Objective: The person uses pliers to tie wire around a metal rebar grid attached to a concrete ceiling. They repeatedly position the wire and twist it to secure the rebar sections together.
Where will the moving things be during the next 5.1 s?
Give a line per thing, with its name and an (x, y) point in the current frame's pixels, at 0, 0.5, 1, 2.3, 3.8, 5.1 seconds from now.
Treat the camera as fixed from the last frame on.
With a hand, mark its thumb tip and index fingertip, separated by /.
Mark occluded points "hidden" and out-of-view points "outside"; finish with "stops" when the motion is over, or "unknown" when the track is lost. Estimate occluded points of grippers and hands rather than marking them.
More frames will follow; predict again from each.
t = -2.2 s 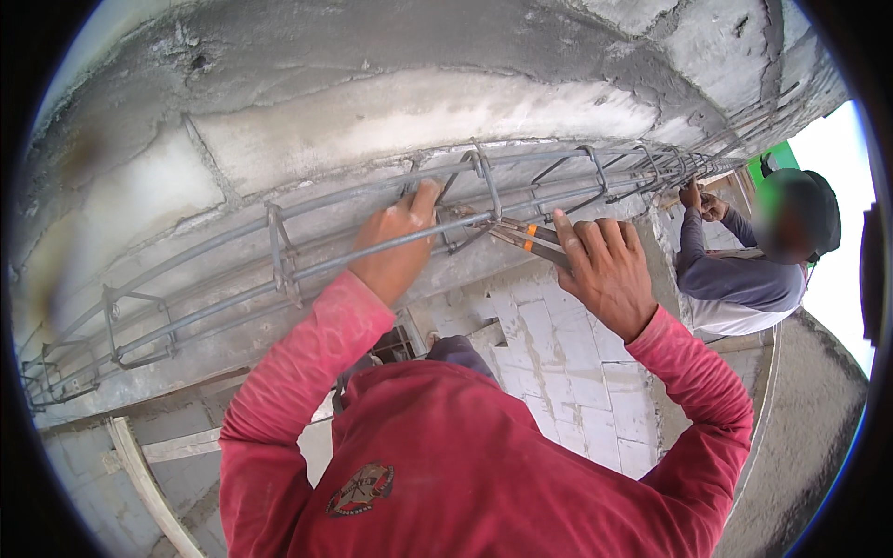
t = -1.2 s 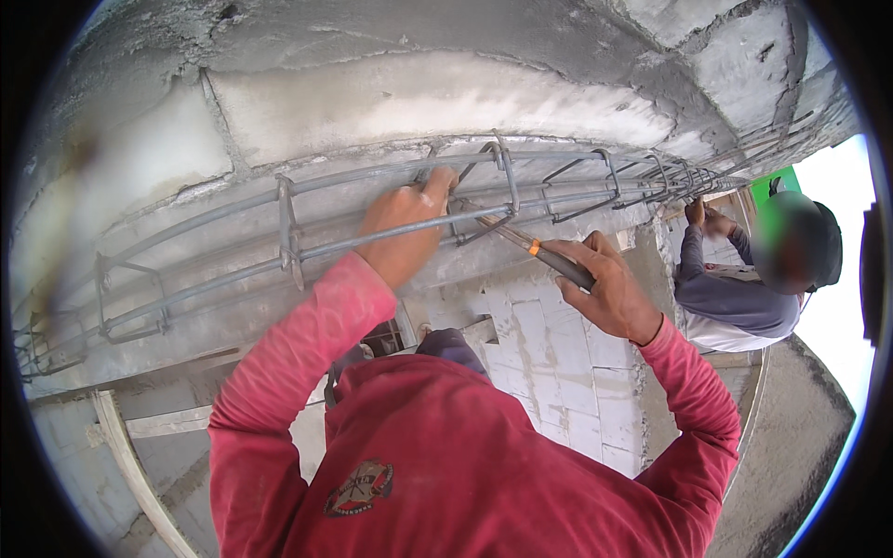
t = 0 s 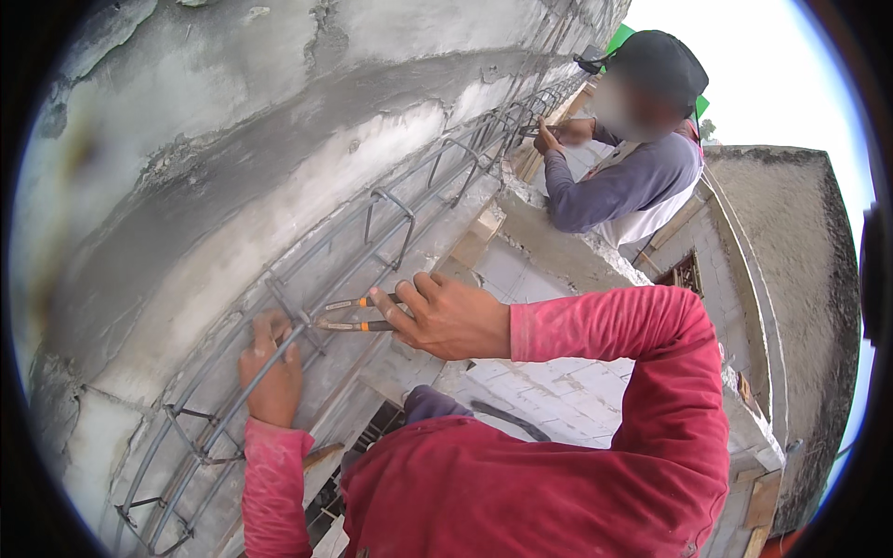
pliers with black and orange handles: (363, 314) (380, 302) (370, 287) (382, 316) (441, 365) (369, 263)
left hand: (283, 351)/(276, 319) (296, 333)/(286, 312) (294, 326)/(285, 312) (290, 325)/(283, 315) (281, 340)/(274, 319) (266, 344)/(265, 338)
right hand: (401, 331)/(381, 290) (397, 324)/(410, 302) (402, 302)/(390, 266) (419, 338)/(411, 301) (471, 385)/(446, 373) (489, 267)/(488, 262)

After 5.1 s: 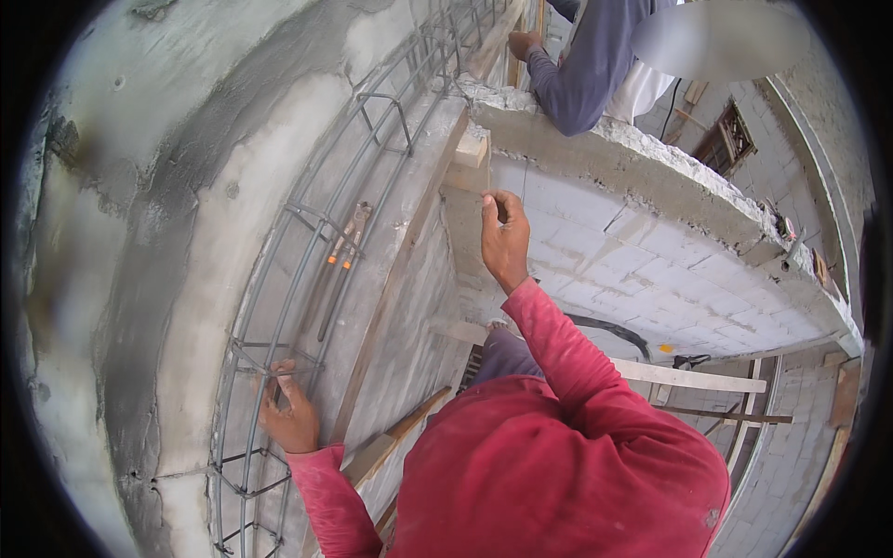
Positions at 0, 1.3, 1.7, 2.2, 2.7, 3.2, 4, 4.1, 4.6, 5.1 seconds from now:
thin tie wire: (490, 170) (511, 142) (518, 141) (526, 155) (546, 240) (611, 312) (492, 223) (483, 238) (385, 355) (400, 311)
left hand: (280, 375)/(280, 368) (509, 136)/(508, 140) (517, 136)/(520, 142) (514, 138)/(517, 145) (522, 132)/(522, 135) (535, 135)/(514, 120) (411, 196)/(434, 188) (373, 208)/(398, 200) (194, 466)/(201, 441) (422, 337)/(395, 331)
right hand: (481, 204)/(481, 196) (512, 149)/(507, 149) (519, 149)/(517, 150) (537, 172)/(530, 176) (598, 353)/(597, 355) (633, 360)/(637, 361) (523, 293)/(512, 307) (519, 289)/(508, 301) (479, 287)/(475, 290) (422, 288)/(416, 291)

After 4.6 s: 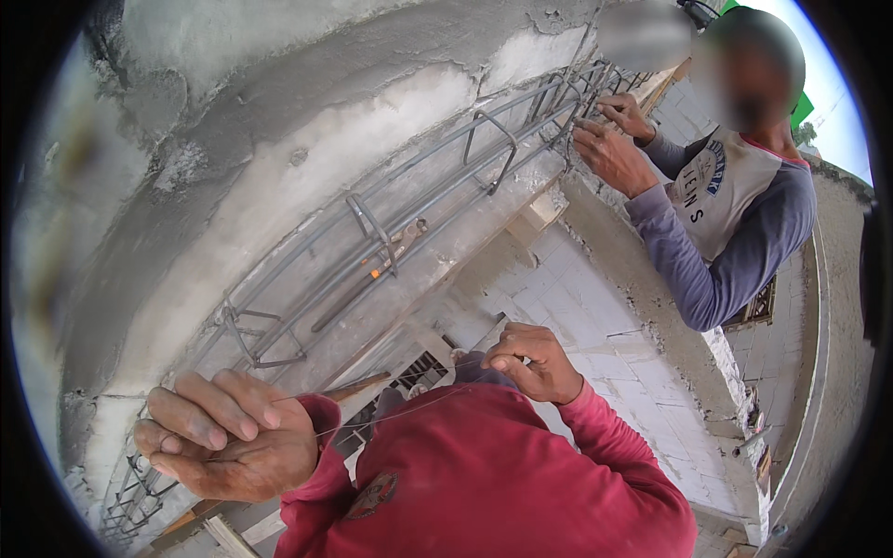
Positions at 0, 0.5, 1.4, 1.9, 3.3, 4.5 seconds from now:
thin tie wire: (391, 413) (418, 368) (467, 297) (447, 289) (540, 220) (526, 182)
left hand: (168, 466)/(180, 444) (427, 403)/(403, 381) (320, 291)/(367, 290) (336, 278)/(367, 280) (515, 230)/(518, 206) (495, 213)/(485, 201)
right hand: (491, 363)/(485, 362) (450, 360)/(441, 355) (494, 304)/(483, 312) (502, 305)/(491, 313) (560, 231)/(554, 228) (550, 188)/(536, 179)

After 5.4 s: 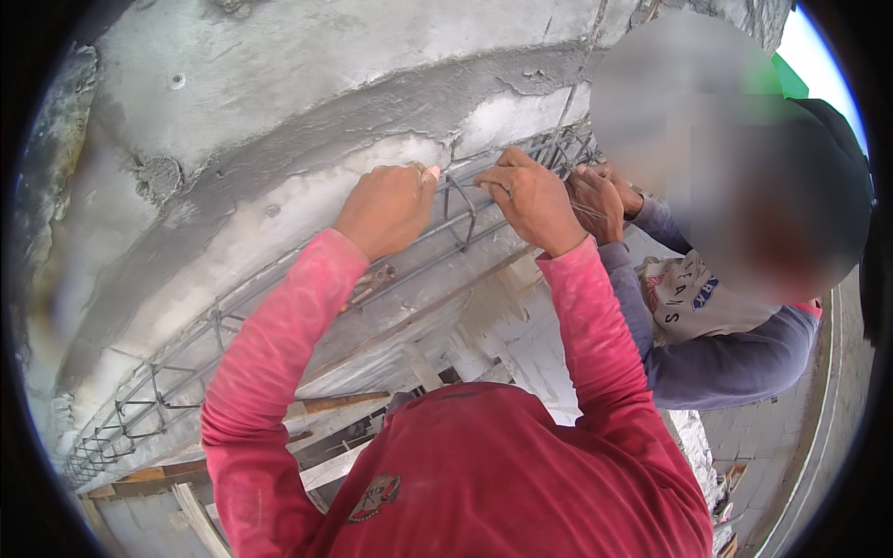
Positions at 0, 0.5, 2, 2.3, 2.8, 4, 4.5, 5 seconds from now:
thin tie wire: (467, 184) (466, 188) (454, 173) (447, 174) (442, 178) (447, 171) (453, 170) (446, 176)
left hand: (434, 172)/(416, 194) (430, 183)/(417, 203) (445, 180)/(436, 169) (439, 183)/(433, 161) (438, 195)/(433, 164) (466, 226)/(441, 176) stops
right hand: (489, 185)/(483, 185) (498, 193)/(490, 184) (477, 172)/(476, 174) (469, 177)/(463, 174) (469, 179)/(454, 173) (482, 163)/(460, 161) (484, 170)/(466, 161) (471, 165)/(475, 159)

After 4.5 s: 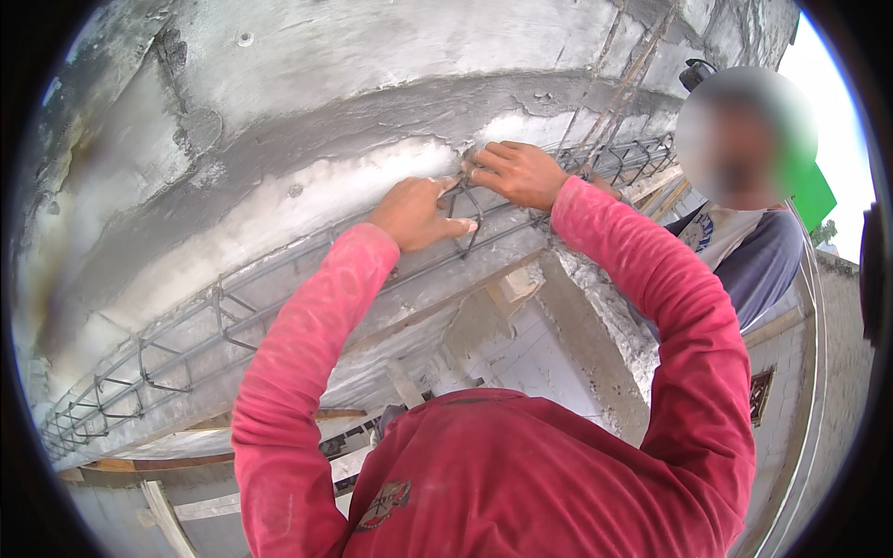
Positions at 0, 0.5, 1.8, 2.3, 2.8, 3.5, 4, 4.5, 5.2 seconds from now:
pliers with black and orange handles: hidden hidden (388, 276) (419, 274) (520, 362) (544, 153) (521, 149) (520, 145) (525, 187)
thin tie wire: (463, 177) (457, 181) (460, 174) (460, 174) (460, 174) (460, 174) (460, 174) (457, 178) (444, 183)
left hand: (472, 230)/(449, 183) (471, 231)/(453, 185) (464, 227)/(444, 178) (459, 225)/(442, 172) (464, 278)/(433, 246) (489, 247)/(456, 200) stops
right hand: (489, 182)/(474, 172) (479, 174)/(483, 170) (440, 248)/(436, 238) (474, 255)/(467, 241) (554, 296)/(531, 290) (595, 198)/(559, 172) (560, 176)/(544, 171) (569, 148)/(546, 149) (545, 227)/(555, 188)

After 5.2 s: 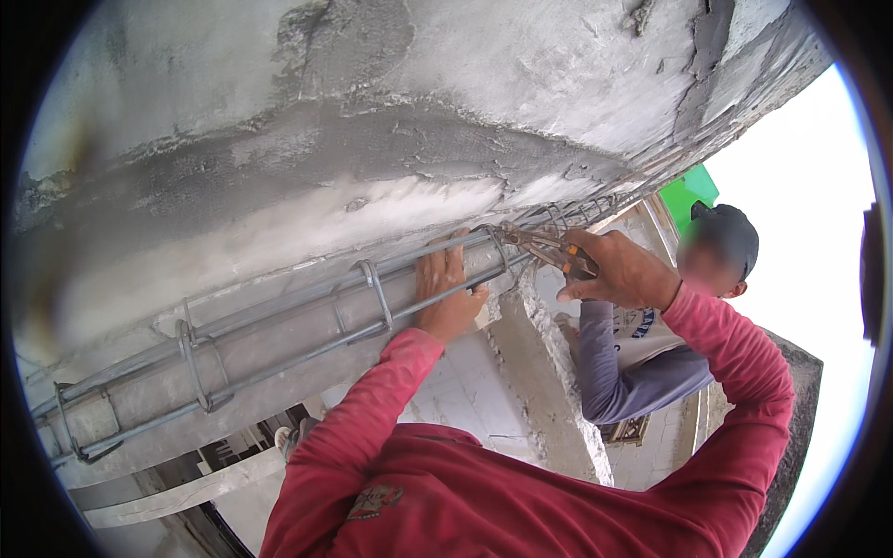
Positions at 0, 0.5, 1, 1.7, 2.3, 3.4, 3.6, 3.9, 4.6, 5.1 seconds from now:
pliers with black and orange handles: (569, 257) (572, 215) (572, 229) (568, 212) (572, 230) (565, 207) (565, 201) (570, 209) (561, 203) (572, 220)
right hand: (563, 291)/(573, 255) (595, 229)/(598, 202) (600, 239)/(583, 207) (600, 232)/(597, 224) (601, 233)/(589, 206) (609, 216)/(587, 173) (591, 207)/(600, 182) (587, 197)/(617, 210) (604, 206)/(591, 166) (594, 205)/(622, 235)

